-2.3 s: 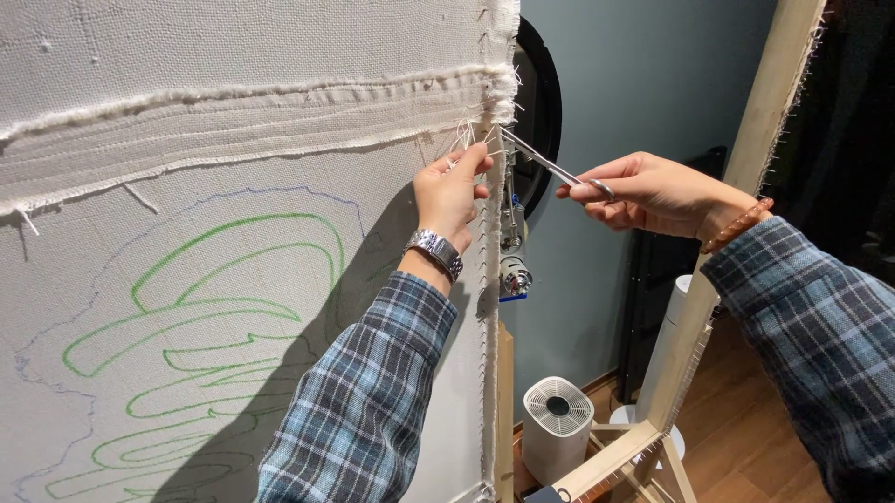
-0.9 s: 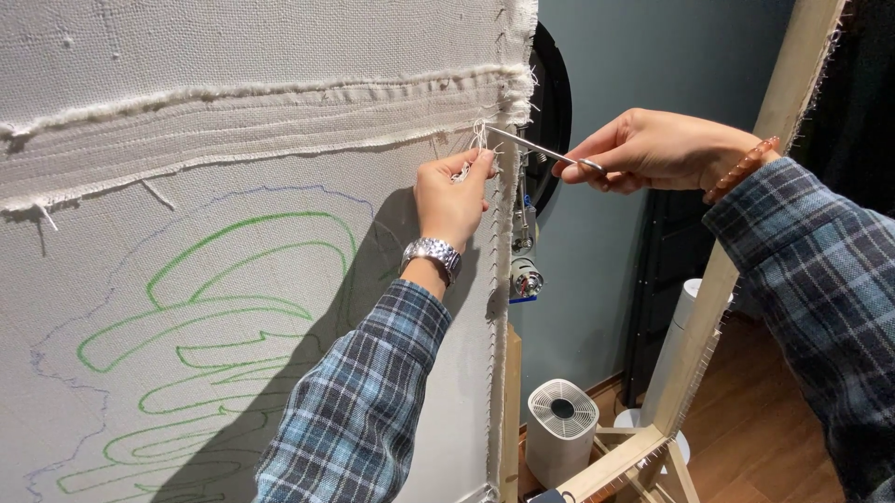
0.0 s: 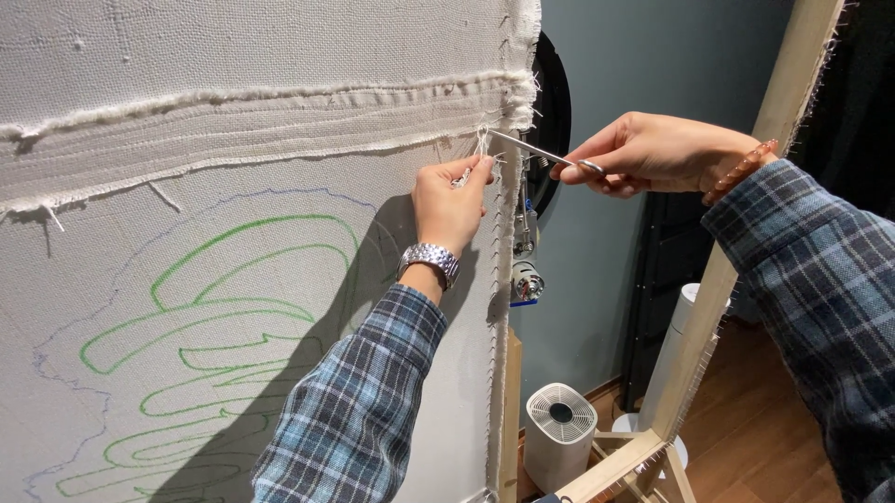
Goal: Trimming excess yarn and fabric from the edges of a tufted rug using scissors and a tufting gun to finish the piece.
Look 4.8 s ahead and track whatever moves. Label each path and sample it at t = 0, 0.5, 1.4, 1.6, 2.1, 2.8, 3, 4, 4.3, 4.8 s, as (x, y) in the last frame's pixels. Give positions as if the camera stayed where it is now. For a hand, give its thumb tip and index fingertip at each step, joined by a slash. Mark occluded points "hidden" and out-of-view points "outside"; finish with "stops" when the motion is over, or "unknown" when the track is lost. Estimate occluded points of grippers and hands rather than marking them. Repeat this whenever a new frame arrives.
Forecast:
silver metal scissors: (551, 155) (554, 156) (553, 156) (558, 152) (555, 152) (549, 153) (550, 155) (550, 138) (551, 117) (601, 99)
bunch of white thread scraps: (463, 176) (449, 177) (480, 192) (480, 185) (456, 165) (457, 167) (457, 174) (464, 190) (468, 206) hidden
left hand: (489, 160)/(491, 166) (472, 156)/(468, 152) (478, 166)/(487, 152) (463, 123)/(489, 141) (484, 140)/(490, 142) (490, 147)/(495, 147) (493, 153)/(497, 151) (487, 184)/(503, 176) (450, 158)/(465, 190) (511, 124)/(515, 134)
right hand: (571, 173)/(554, 185) (585, 169)/(560, 195) (578, 172)/(555, 190) (583, 167)/(562, 188) (573, 169)/(566, 185) (566, 180)/(555, 184) (569, 183)/(555, 185) (556, 166)/(555, 179) (547, 147)/(548, 159) (586, 126)/(584, 140)

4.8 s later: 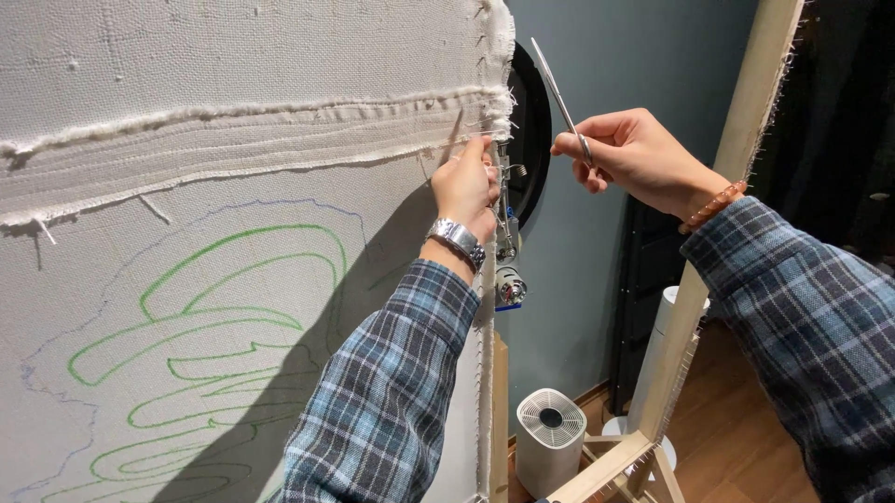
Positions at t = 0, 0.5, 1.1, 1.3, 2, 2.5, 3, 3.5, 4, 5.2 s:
silver metal scissors: (566, 115) (580, 117) (547, 178) (549, 177) (544, 166) (465, 249) (351, 265) (165, 339) outside outside
bunch of white thread scraps: hidden hidden (455, 189) (455, 190) (467, 207) (413, 266) (326, 315) (91, 379) hidden outside
left hand: (486, 138)/(490, 147) (485, 130)/(488, 139) (478, 169)/(481, 171) (482, 169)/(484, 171) (456, 181)/(458, 193) (395, 244)/(401, 247) (315, 301)/(308, 295) (33, 345)/(50, 369) outside outside
right hand: (554, 140)/(554, 153) (566, 144)/(565, 160) (556, 205)/(565, 227) (559, 194)/(563, 226) (543, 177)/(557, 214) (434, 299)/(446, 282) (296, 334)/(313, 304) (122, 448)/(165, 415) outside outside

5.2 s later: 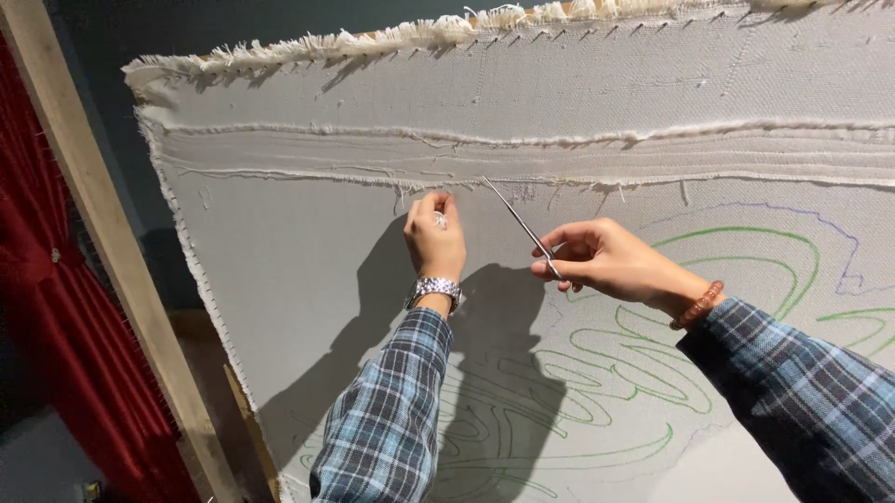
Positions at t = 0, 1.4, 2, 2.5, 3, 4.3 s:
silver metal scissors: (529, 233) (474, 231) (439, 226) (445, 229) (442, 228) (431, 217)
bunch of white thread scraps: (439, 219) (381, 210) (381, 200) (368, 209) (365, 207) (360, 209)
left hand: (450, 202)/(449, 201) (400, 187)/(401, 188) (388, 177)/(387, 177) (375, 177)/(376, 175) (393, 186)/(387, 195) (376, 187)/(384, 194)
right hand: (539, 272)/(534, 258) (481, 270)/(482, 255) (442, 263)/(448, 250) (445, 264)/(452, 251) (443, 262)/(446, 256) (442, 238)/(436, 242)

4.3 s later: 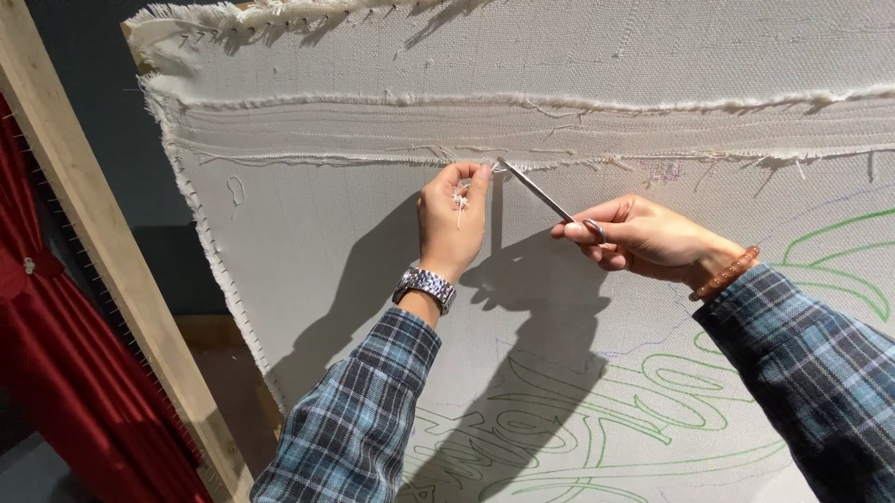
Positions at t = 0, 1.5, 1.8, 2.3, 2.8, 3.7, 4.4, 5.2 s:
silver metal scissors: (551, 204) (567, 211) (560, 212) (554, 231) (534, 208) (512, 210) (485, 259) (464, 343)
bunch of white thread scraps: (460, 198) (457, 204) (454, 207) (484, 221) (480, 222) (464, 280) (450, 331) (439, 358)
left hand: (485, 169)/(489, 178) (503, 167)/(501, 185) (499, 172)/(496, 187) (479, 183)/(470, 202) (471, 188)/(465, 203) (462, 243)/(462, 256) (435, 304)/(439, 315) (399, 329)/(429, 303)
right hand: (571, 230)/(556, 236) (590, 221)/(570, 248) (581, 227)/(566, 250) (559, 255)/(561, 274) (544, 229)/(542, 250) (490, 260)/(487, 237) (473, 304)/(468, 283) (436, 376)/(440, 347)

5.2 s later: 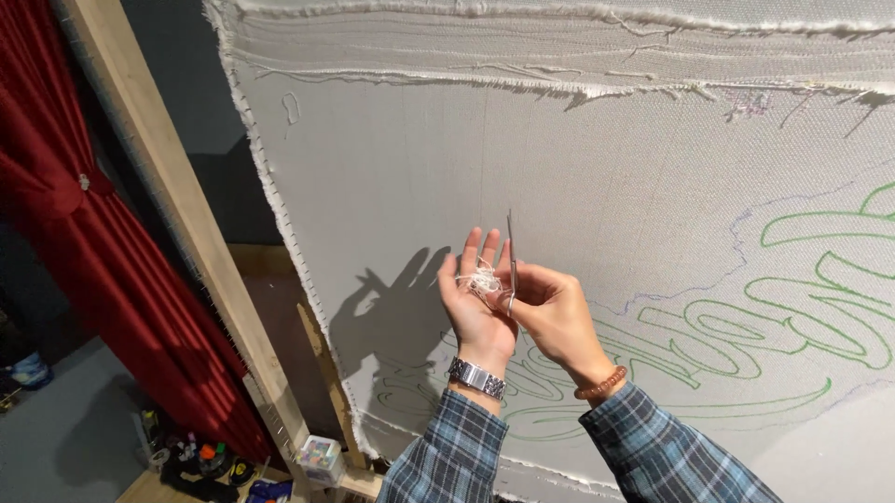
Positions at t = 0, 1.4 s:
silver metal scissors: (512, 268) (452, 228)
bunch of white thread scraps: (484, 282) (277, 148)
left hand: (449, 252)/(477, 230) (295, 113)/(269, 116)
right hand: (484, 296)/(488, 271) (431, 266)/(436, 264)

